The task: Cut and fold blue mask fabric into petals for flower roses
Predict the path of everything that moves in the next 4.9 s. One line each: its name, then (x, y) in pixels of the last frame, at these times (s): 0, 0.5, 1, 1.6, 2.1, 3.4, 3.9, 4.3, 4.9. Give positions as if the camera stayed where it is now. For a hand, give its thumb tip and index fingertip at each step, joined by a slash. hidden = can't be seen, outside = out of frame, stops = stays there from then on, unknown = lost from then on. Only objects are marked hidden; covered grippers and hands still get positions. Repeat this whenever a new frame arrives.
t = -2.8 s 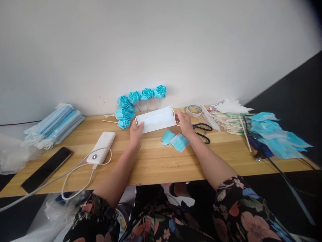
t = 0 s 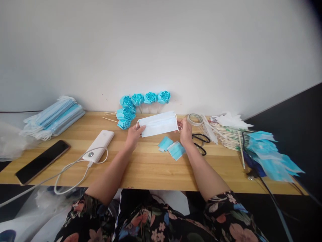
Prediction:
light blue face mask: (158, 124) (159, 125) (159, 126) (159, 126) (156, 126) (161, 126) (162, 128) stops
left hand: (147, 126)/(147, 124) (149, 127)/(148, 125) (148, 126)/(147, 125) (146, 124)/(143, 130) (146, 124)/(144, 124) (146, 123)/(146, 128) (150, 125)/(145, 134) (144, 121)/(144, 130) (145, 122)/(145, 130)
right hand: (185, 116)/(175, 124) (182, 117)/(176, 125) (173, 120)/(173, 124) (177, 119)/(179, 128) (179, 118)/(178, 126) (175, 119)/(174, 125) (179, 118)/(182, 127) stops

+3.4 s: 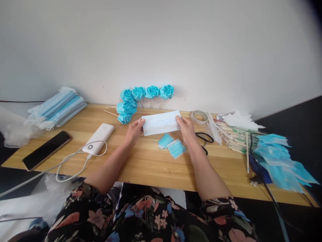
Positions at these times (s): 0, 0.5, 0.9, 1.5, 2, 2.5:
light blue face mask: (161, 123) (163, 125) (164, 124) (164, 124) (162, 134) (158, 123)
left hand: (146, 119)/(146, 124) (149, 121)/(145, 130) (143, 117)/(144, 126) (145, 118)/(144, 126) (155, 135)/(155, 132) (155, 128)/(151, 129)
right hand: (177, 116)/(176, 122) (181, 115)/(184, 125) (181, 115)/(183, 125) (181, 115)/(184, 125) (175, 118)/(174, 119) (167, 123)/(160, 122)

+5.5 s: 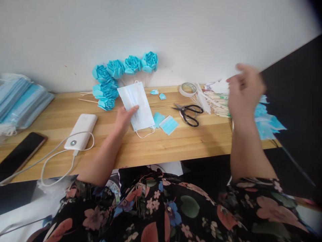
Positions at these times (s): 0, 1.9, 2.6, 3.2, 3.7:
bundle of long white strips: (203, 99) (203, 99) (202, 99) (220, 78) (216, 86)
right hand: (228, 85)/(228, 75) (202, 93)/(203, 91) (197, 91)/(199, 90) (221, 65)/(216, 67) (215, 78)/(210, 79)

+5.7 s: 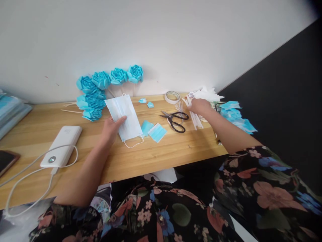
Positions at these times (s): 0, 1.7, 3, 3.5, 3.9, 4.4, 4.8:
light blue face mask: (124, 118) (124, 122) (127, 125) stops
bundle of long white strips: (194, 114) (189, 110) (203, 121) (193, 120) stops
small bunch of translucent white strips: (180, 106) (180, 106) (180, 106) (181, 109) (184, 110) (192, 109) (178, 109)
left hand: (127, 116)/(124, 115) (125, 117)/(121, 114) (170, 137)/(169, 139) (171, 144)/(170, 145) (171, 142)/(170, 144) (170, 142)/(170, 144) (174, 108)/(177, 109)
right hand: (186, 108)/(192, 104) (191, 123)/(192, 125) (190, 112)/(189, 113) (181, 114)/(182, 110) (188, 116)/(187, 116) (190, 112)/(188, 112) (174, 110)/(175, 114)

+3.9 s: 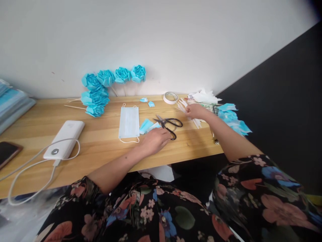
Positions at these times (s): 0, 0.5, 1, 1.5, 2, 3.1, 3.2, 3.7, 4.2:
small bunch of translucent white strips: (184, 110) (191, 109) (178, 107) (147, 101) (140, 104) (192, 99) (193, 101) (187, 108) (185, 105)
left hand: (170, 139)/(169, 141) (170, 139)/(170, 141) (174, 106)/(177, 107) (146, 91)/(153, 98) (143, 99)/(148, 105) (134, 115)/(139, 115) stops
right hand: (187, 115)/(187, 115) (190, 112)/(187, 112) (175, 107)/(175, 112) (161, 99)/(157, 104) (158, 97)/(147, 104) (193, 98)/(187, 99) (192, 100)/(187, 101) (185, 106)/(182, 108) (180, 106)/(179, 109)

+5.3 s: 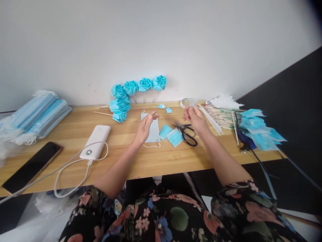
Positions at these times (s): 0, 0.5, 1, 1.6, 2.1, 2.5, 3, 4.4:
small bunch of translucent white strips: (190, 106) (188, 106) (193, 103) (163, 118) (160, 118) (162, 120) (161, 122) (186, 106)
left hand: (152, 115)/(158, 112) (155, 118)/(159, 119) (158, 119)/(161, 119) (167, 119)/(170, 123) (156, 113)/(158, 114) (159, 116)/(160, 118) (162, 116)/(163, 120) (163, 120)/(163, 118)
right hand: (186, 107)/(184, 112) (185, 108)/(184, 110) (190, 105)/(187, 110) (165, 124)/(169, 131) (178, 109)/(167, 112) (174, 112)/(163, 117) (163, 126)/(161, 133) (178, 111)/(179, 114)

